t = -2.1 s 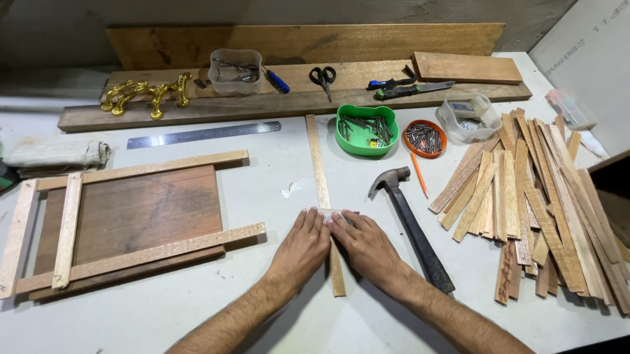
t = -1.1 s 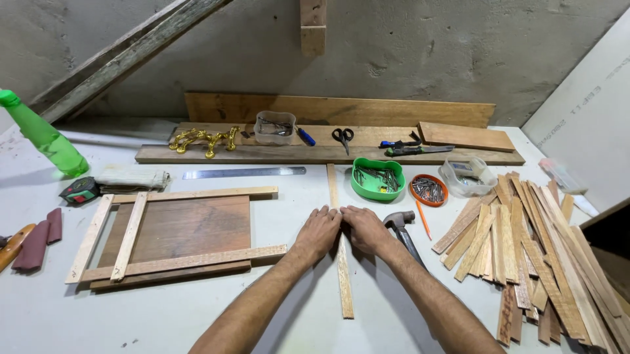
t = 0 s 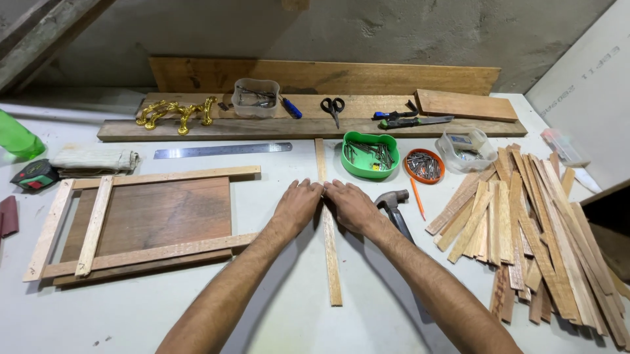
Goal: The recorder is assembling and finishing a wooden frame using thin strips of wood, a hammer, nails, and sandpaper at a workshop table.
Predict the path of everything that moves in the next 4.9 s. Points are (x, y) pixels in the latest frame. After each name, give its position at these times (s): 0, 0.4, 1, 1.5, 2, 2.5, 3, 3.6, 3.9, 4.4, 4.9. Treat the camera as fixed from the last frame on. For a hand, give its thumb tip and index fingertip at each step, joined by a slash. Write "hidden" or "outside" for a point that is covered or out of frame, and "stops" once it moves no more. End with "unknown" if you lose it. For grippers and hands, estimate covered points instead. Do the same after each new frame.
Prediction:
folded piece of sandpaper: (323, 187) (326, 252) (321, 181) (309, 169) (193, 192) (146, 209) (160, 208) (157, 219) stops
left hand: (314, 200)/(316, 192) (303, 274)/(323, 254) (310, 197)/(318, 179) (299, 163)/(296, 161) (176, 178)/(173, 180) (136, 203)/(131, 204) (146, 202)/(136, 198) (236, 178)/(229, 178) (311, 199)/(304, 198) (339, 218)/(320, 217) (341, 217)/(322, 224)
right hand: (341, 202)/(324, 186) (359, 269)/(335, 256) (337, 201)/(323, 182) (319, 165)/(313, 159) (203, 176)/(210, 179) (152, 200)/(161, 196) (168, 202)/(182, 182) (262, 176)/(276, 167) (325, 194)/(337, 187) (346, 210)/(342, 210) (339, 201)/(336, 213)

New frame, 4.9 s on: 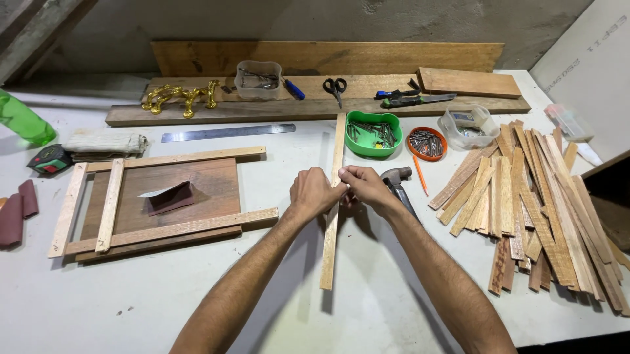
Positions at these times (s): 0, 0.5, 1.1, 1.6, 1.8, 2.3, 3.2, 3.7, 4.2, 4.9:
long thin wooden strip: (334, 197) (299, 154) (303, 180) (292, 182) (292, 182) (292, 182) (292, 182) (311, 186) (350, 187) (358, 189)
left hand: (342, 188)/(324, 195) (304, 162)/(293, 155) (303, 185)/(299, 176) (264, 182)/(256, 165) (208, 182)/(197, 163) (172, 204)/(162, 186) (225, 181)/(214, 167) (293, 195)/(300, 184) (342, 194)/(341, 181) (245, 190)/(233, 171)
right hand: (340, 173)/(337, 185) (323, 149)/(328, 161) (330, 182)/(328, 178) (282, 170)/(281, 160) (242, 168)/(247, 162) (227, 176)/(233, 178) (279, 165)/(280, 161) (354, 187)/(352, 178) (400, 188)/(397, 177) (282, 185)/(281, 170)

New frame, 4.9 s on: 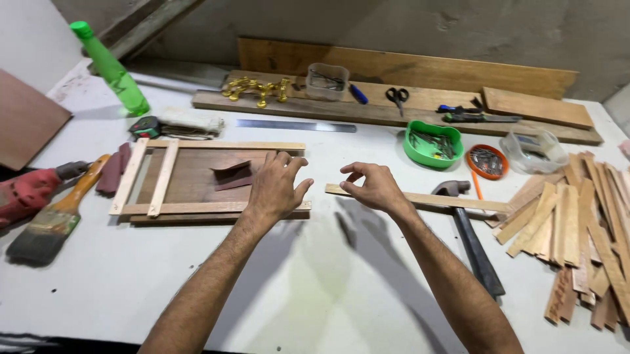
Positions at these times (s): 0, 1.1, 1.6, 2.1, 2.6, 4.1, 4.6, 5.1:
steel ruler: (296, 126) (281, 124) (282, 125) (376, 141) (424, 202) (402, 204) (411, 204) (485, 210)
left hand: (311, 183)/(303, 164) (268, 131)/(262, 118) (274, 124)/(268, 120) (339, 130)/(329, 133) (377, 227)/(372, 196) (350, 203)/(348, 189) (362, 209)/(350, 194) (436, 234)/(434, 202)
right hand: (342, 185)/(343, 171) (312, 127)/(311, 118) (320, 128)/(321, 128) (358, 146)/(358, 129) (412, 208)/(411, 191) (400, 212)/(399, 197) (409, 210)/(412, 196) (490, 220)/(488, 201)

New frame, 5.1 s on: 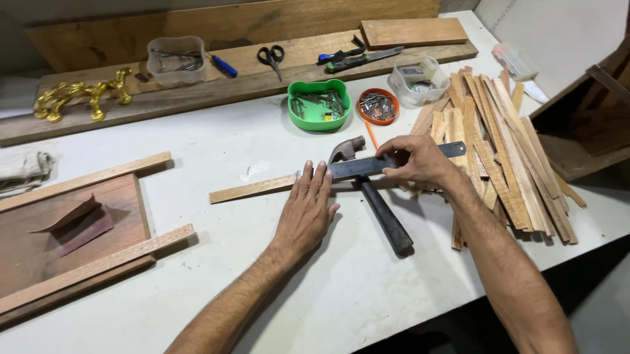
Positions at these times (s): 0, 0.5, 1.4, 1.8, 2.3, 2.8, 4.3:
steel ruler: (380, 163) (384, 156) (339, 163) (189, 189) (73, 153) (94, 130) (119, 131)
left hand: (339, 206)/(328, 173) (343, 205)/(334, 173) (283, 199)/(280, 177) (149, 219)/(134, 197) (32, 177)/(17, 161) (74, 144)/(68, 125) (66, 158)/(58, 141)
right hand: (386, 172)/(380, 153) (391, 162)/(387, 147) (348, 168)/(348, 149) (228, 187)/(221, 169) (150, 146)/(144, 132) (166, 128)/(163, 118) (161, 147)/(154, 127)

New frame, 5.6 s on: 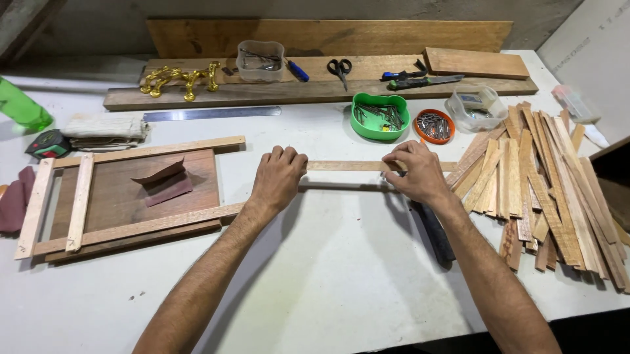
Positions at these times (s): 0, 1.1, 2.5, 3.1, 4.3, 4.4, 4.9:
long thin wooden strip: (362, 166) (304, 158) (228, 115) (201, 111) (218, 119) stops
wooden frame on brown board: (133, 197) (133, 197) (133, 197) (133, 197) (133, 185) (139, 183) (218, 186)
left hand: (305, 175)/(299, 166) (239, 145)/(238, 152) (187, 120)/(188, 113) (141, 124)/(142, 116) (65, 201)/(27, 186) (70, 203)/(33, 188) (149, 198)/(127, 184)
right hand: (388, 174)/(387, 162) (342, 154)/(345, 165) (274, 115)/(270, 106) (259, 108)/(265, 107) (213, 179)/(223, 176) (219, 176)/(229, 174) (293, 188)/(300, 185)

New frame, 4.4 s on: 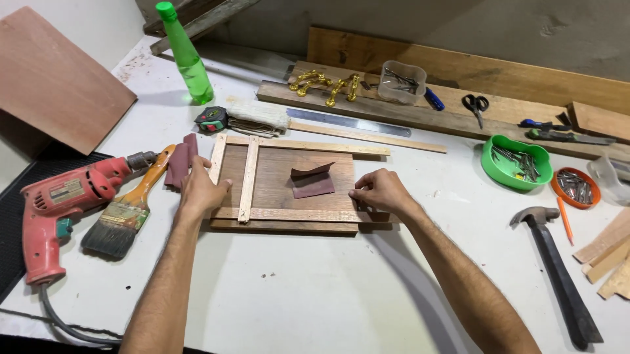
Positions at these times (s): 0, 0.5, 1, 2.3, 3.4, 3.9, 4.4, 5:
folded piece of sandpaper: (312, 181) (312, 181) (312, 181) (312, 181) (413, 211) (422, 169) (414, 191) (419, 209)
wooden frame on brown board: (285, 181) (353, 203) (387, 212) (391, 202) (389, 208) (412, 224) stops
left hand: (230, 183)/(207, 164) (297, 198)/(280, 181) (328, 204)/(313, 190) (330, 194)/(316, 201) (356, 185)/(347, 173) (424, 186)/(414, 171) (409, 198)/(414, 185) (418, 189)/(419, 212)
right hand: (354, 194)/(359, 193) (423, 224)/(426, 222) (457, 237)/(461, 236) (452, 240)/(464, 214) (432, 207)/(432, 196) (459, 185)/(458, 174) (456, 221)/(452, 209) (457, 208)/(448, 213)

